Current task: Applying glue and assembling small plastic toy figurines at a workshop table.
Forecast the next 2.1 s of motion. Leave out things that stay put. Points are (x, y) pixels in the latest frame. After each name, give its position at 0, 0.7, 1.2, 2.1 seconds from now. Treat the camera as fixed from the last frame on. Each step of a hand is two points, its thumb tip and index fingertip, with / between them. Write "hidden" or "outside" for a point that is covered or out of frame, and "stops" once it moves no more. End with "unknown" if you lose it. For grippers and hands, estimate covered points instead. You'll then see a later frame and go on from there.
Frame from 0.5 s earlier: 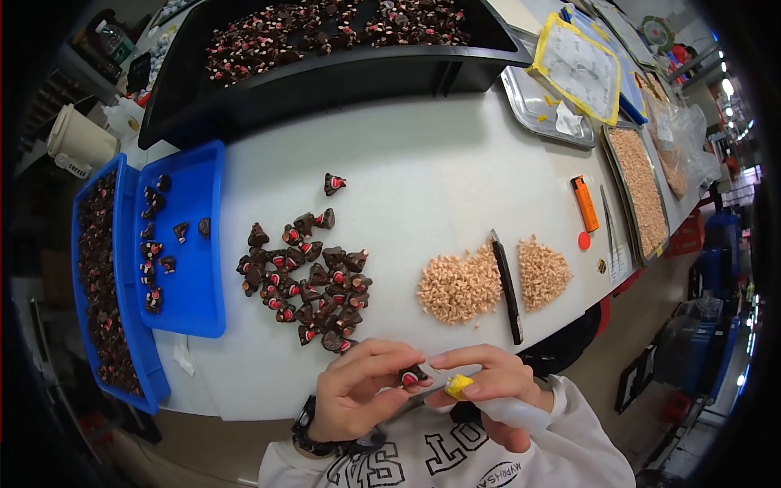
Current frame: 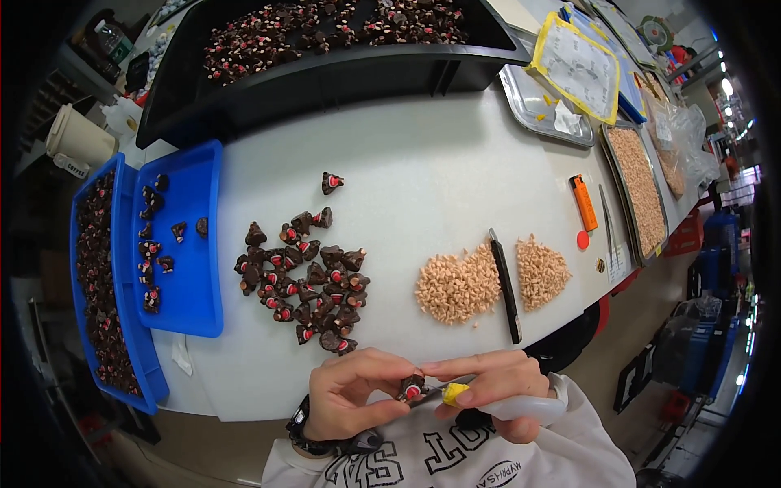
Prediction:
white glue bottle with yellow tip: (506, 406) (503, 408) (495, 420) (512, 330)
right hand: (529, 424)/(464, 395) (518, 423)/(463, 400) (503, 443)/(448, 414) (501, 326)/(504, 313)

